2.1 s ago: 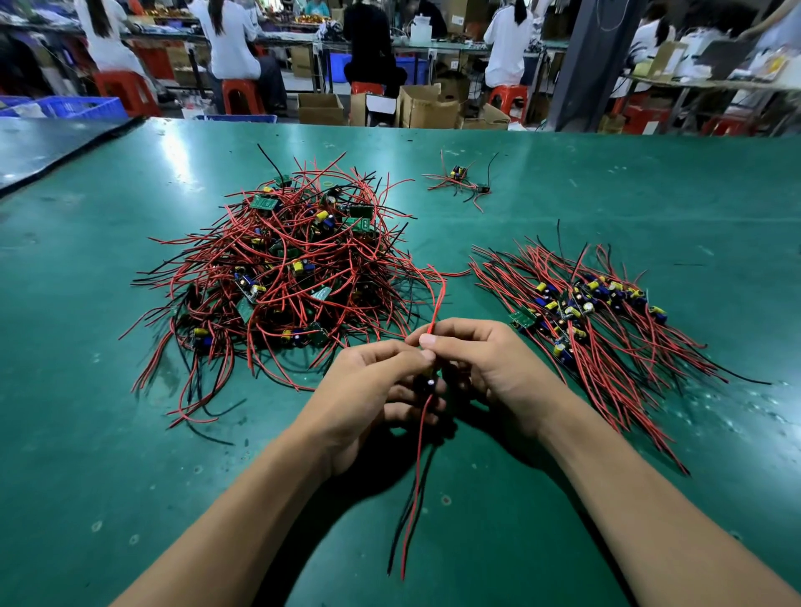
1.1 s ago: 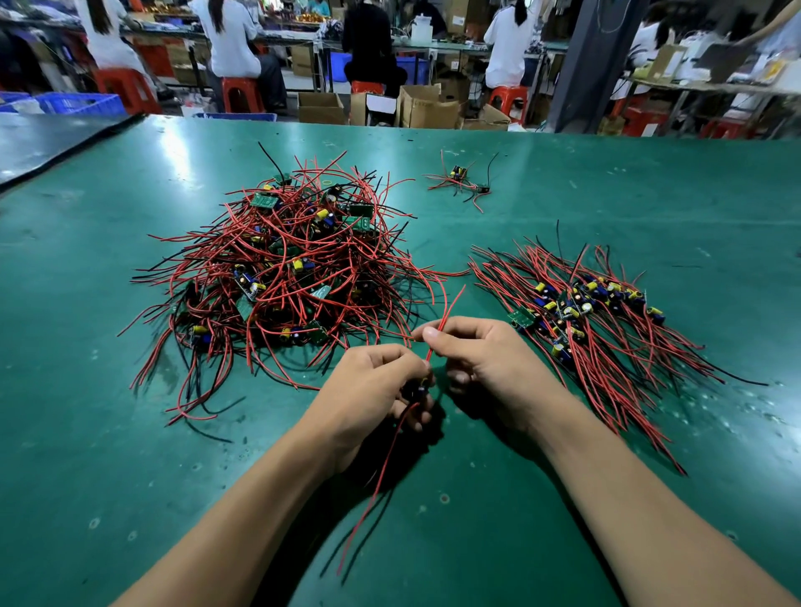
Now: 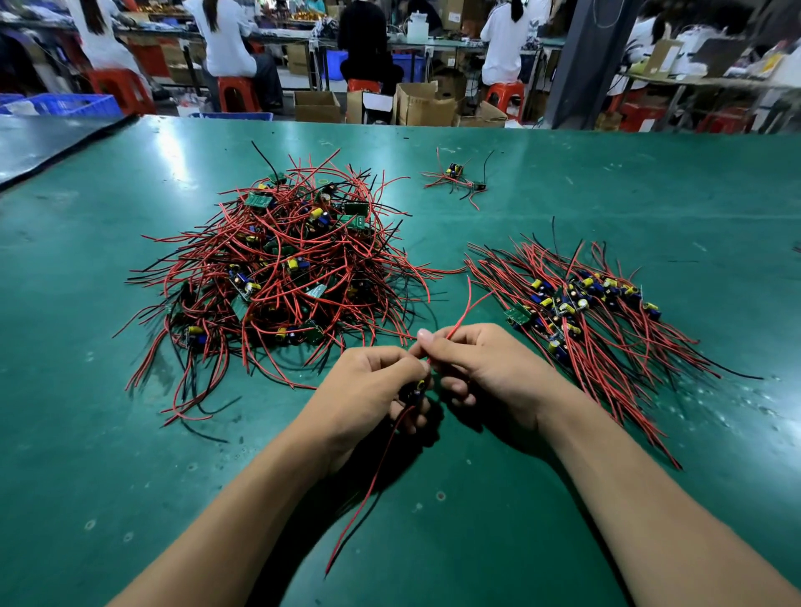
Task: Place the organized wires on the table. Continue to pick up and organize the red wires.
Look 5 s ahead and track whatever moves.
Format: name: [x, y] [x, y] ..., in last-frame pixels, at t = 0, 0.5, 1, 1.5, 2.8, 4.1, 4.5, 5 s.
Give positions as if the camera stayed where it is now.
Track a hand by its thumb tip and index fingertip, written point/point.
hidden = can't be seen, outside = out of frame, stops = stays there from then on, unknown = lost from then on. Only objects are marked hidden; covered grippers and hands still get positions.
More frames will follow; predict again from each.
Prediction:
small circuit board with red and black wires: [414, 390] [419, 398] [414, 393] [429, 356] hidden hidden hidden hidden
small circuit board with red and black wires: hidden hidden hidden hidden hidden [382, 228] [447, 287] [417, 342]
left hand: [427, 370]/[430, 388] [435, 376]/[435, 397] [433, 369]/[435, 389] [398, 315]/[435, 334] [364, 328]/[342, 290] [374, 340]/[390, 338] [397, 341]/[404, 344] [408, 313]/[414, 350]
right hand: [416, 334]/[407, 357] [477, 284]/[450, 316] [482, 288]/[474, 301] [436, 293]/[433, 326] [455, 331]/[465, 325] [368, 237]/[388, 232] [451, 278]/[438, 304] [422, 337]/[402, 355]

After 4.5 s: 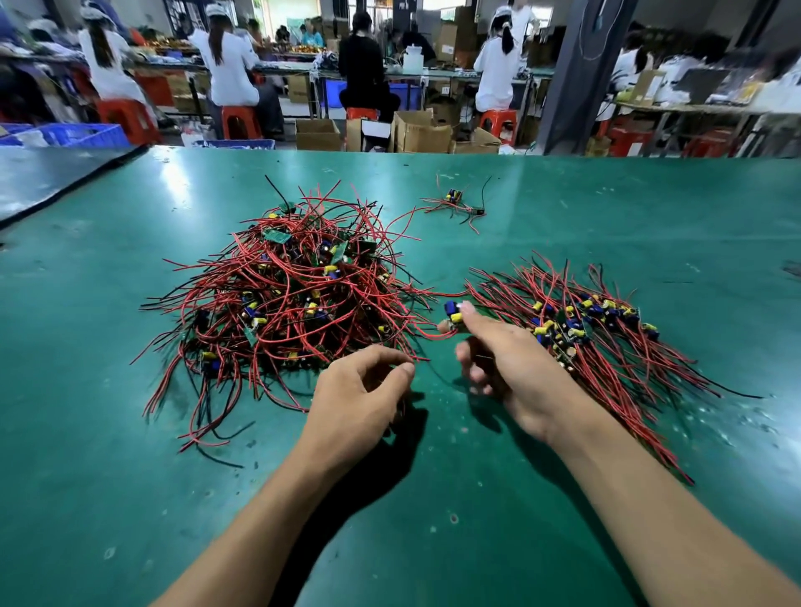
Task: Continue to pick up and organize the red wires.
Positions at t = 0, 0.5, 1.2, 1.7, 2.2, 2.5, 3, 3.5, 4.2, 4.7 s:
small circuit board with red and black wires: [456, 313] [429, 368] [428, 358] [450, 394] [438, 404] [436, 416] [429, 422] [433, 426] [418, 413] [430, 421]
left hand: [408, 366]/[415, 369] [420, 340]/[426, 375] [426, 360]/[437, 357] [448, 390]/[461, 387] [443, 379]/[457, 392] [450, 386]/[454, 404] [451, 383]/[463, 408] [455, 398]/[461, 425] [438, 378]/[453, 401] [450, 394]/[457, 417]
right hand: [459, 304]/[446, 329] [435, 362]/[415, 381] [441, 344]/[418, 340] [443, 353]/[428, 369] [438, 362]/[430, 364] [438, 360]/[439, 369] [434, 361]/[445, 382] [466, 320]/[462, 349] [428, 347]/[413, 369] [459, 327]/[453, 353]

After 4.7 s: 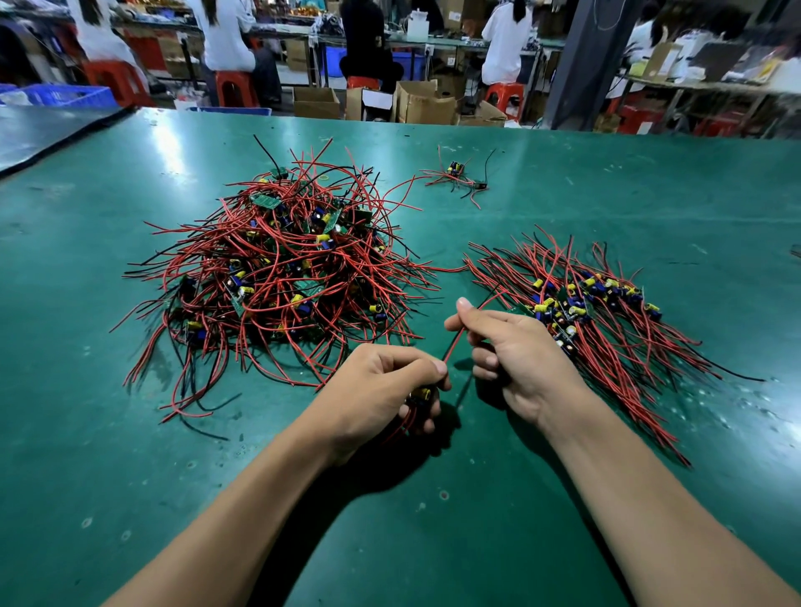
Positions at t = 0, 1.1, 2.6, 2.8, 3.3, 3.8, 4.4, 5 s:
small circuit board with red and black wires: [422, 395] [421, 398] [438, 354] [420, 320] [415, 300] [431, 345] [418, 374] [421, 389]
left hand: [443, 369]/[450, 392] [440, 366]/[450, 390] [437, 342]/[456, 335] [412, 317]/[418, 303] [415, 317]/[408, 291] [424, 305]/[441, 339] [422, 359]/[441, 360] [426, 367]/[426, 370]
right hand: [456, 300]/[448, 327] [447, 300]/[423, 333] [504, 264]/[461, 312] [417, 341]/[421, 354] [443, 285]/[436, 321] [432, 322]/[439, 336] [423, 339]/[419, 343] [448, 320]/[440, 324]

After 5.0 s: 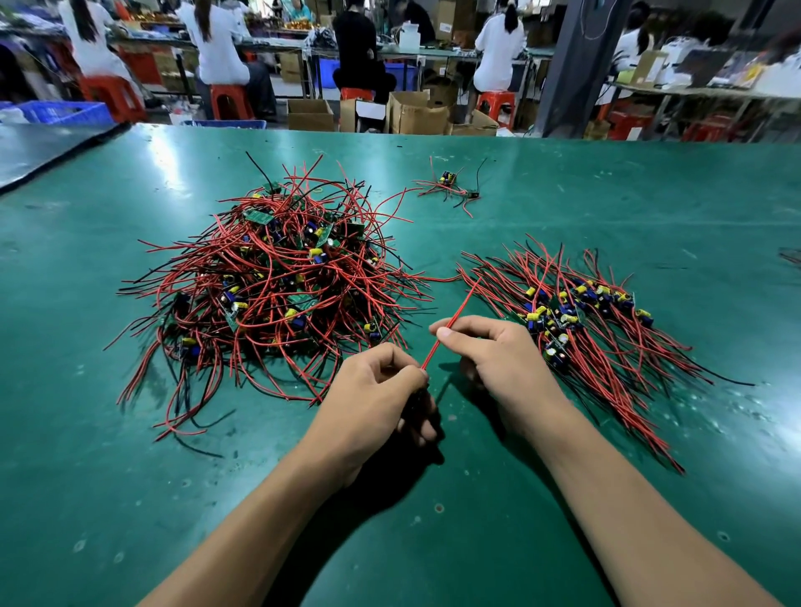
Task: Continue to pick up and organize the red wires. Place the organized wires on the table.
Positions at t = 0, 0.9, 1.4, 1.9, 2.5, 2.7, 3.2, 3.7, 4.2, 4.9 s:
small circuit board with red and black wires: [414, 400] [411, 404] [419, 421] [419, 426] [423, 379] [426, 359] [530, 322] [520, 327] stops
small circuit board with red and black wires: [372, 332] [372, 332] [372, 332] [372, 332] [372, 332] [372, 332] [372, 332] [388, 333] [413, 350] [412, 354]
left hand: [420, 378]/[420, 382] [422, 372]/[420, 387] [440, 394]/[435, 405] [442, 394]/[437, 407] [371, 312]/[428, 337] [374, 312]/[421, 320] [420, 368]/[429, 358] [392, 365]/[395, 319] [397, 373]/[417, 340] [405, 341]/[416, 344]
right hand: [440, 330]/[433, 334] [417, 342]/[408, 360] [472, 295]/[467, 328] [478, 296]/[479, 327] [441, 305]/[446, 336] [400, 360]/[424, 345] [500, 311]/[515, 294] [427, 353]/[426, 316] [416, 359]/[414, 334] [413, 367]/[408, 344]

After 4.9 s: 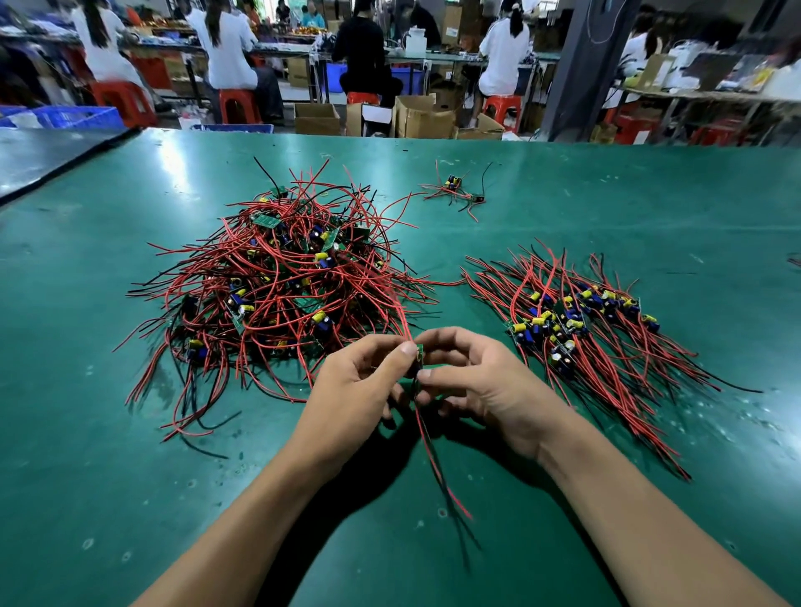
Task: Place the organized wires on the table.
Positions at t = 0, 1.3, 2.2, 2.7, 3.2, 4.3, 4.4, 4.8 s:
small circuit board with red and black wires: [416, 360] [411, 390] [412, 404] [413, 403] [418, 405] [402, 323] [408, 324] [421, 356]
left hand: [409, 346]/[420, 349] [417, 365]/[424, 381] [423, 371]/[426, 389] [427, 370]/[431, 389] [432, 373]/[439, 391] [384, 321]/[380, 322] [395, 334]/[393, 322] [404, 328]/[423, 355]
right hand: [417, 372]/[412, 350] [414, 348]/[426, 365] [446, 323]/[437, 341] [464, 312]/[457, 326] [493, 298]/[487, 319] [430, 321]/[424, 341] [440, 315]/[429, 337] [432, 327]/[447, 363]

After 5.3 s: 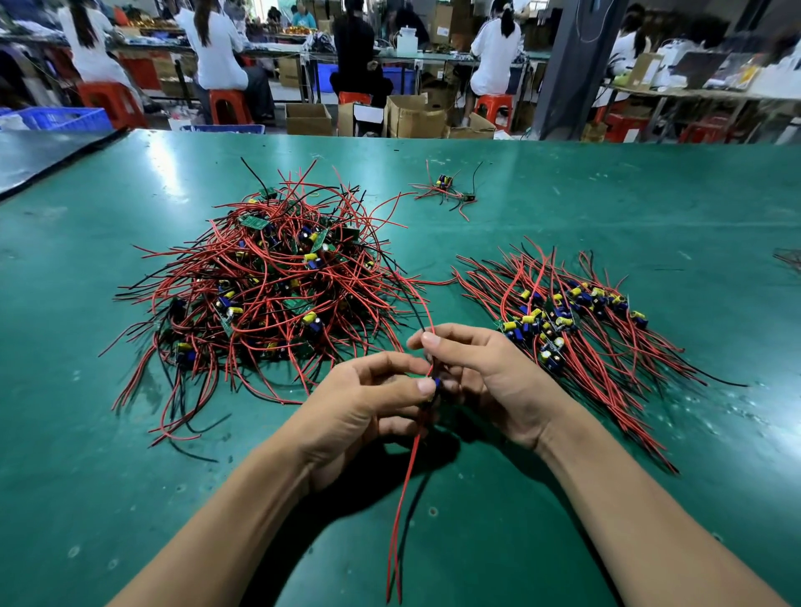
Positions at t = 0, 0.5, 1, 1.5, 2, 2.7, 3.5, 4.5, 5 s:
small circuit board with red and black wires: [432, 383] [420, 393] [424, 395] [419, 402] [422, 416] [408, 400] [416, 412] [429, 366] [528, 323]
left hand: [431, 393]/[435, 376] [429, 389]/[428, 380] [419, 377]/[422, 378] [422, 381]/[425, 389] [433, 399]/[433, 406] [420, 379]/[420, 391] [435, 390]/[423, 408] [375, 317]/[426, 346] [393, 339]/[416, 355]
right hand: [420, 344]/[410, 347] [406, 351]/[408, 360] [407, 354]/[398, 353] [408, 364]/[408, 358] [449, 311]/[460, 312] [407, 354]/[410, 355] [474, 304]/[472, 318] [407, 361]/[419, 338] [437, 342]/[445, 321]

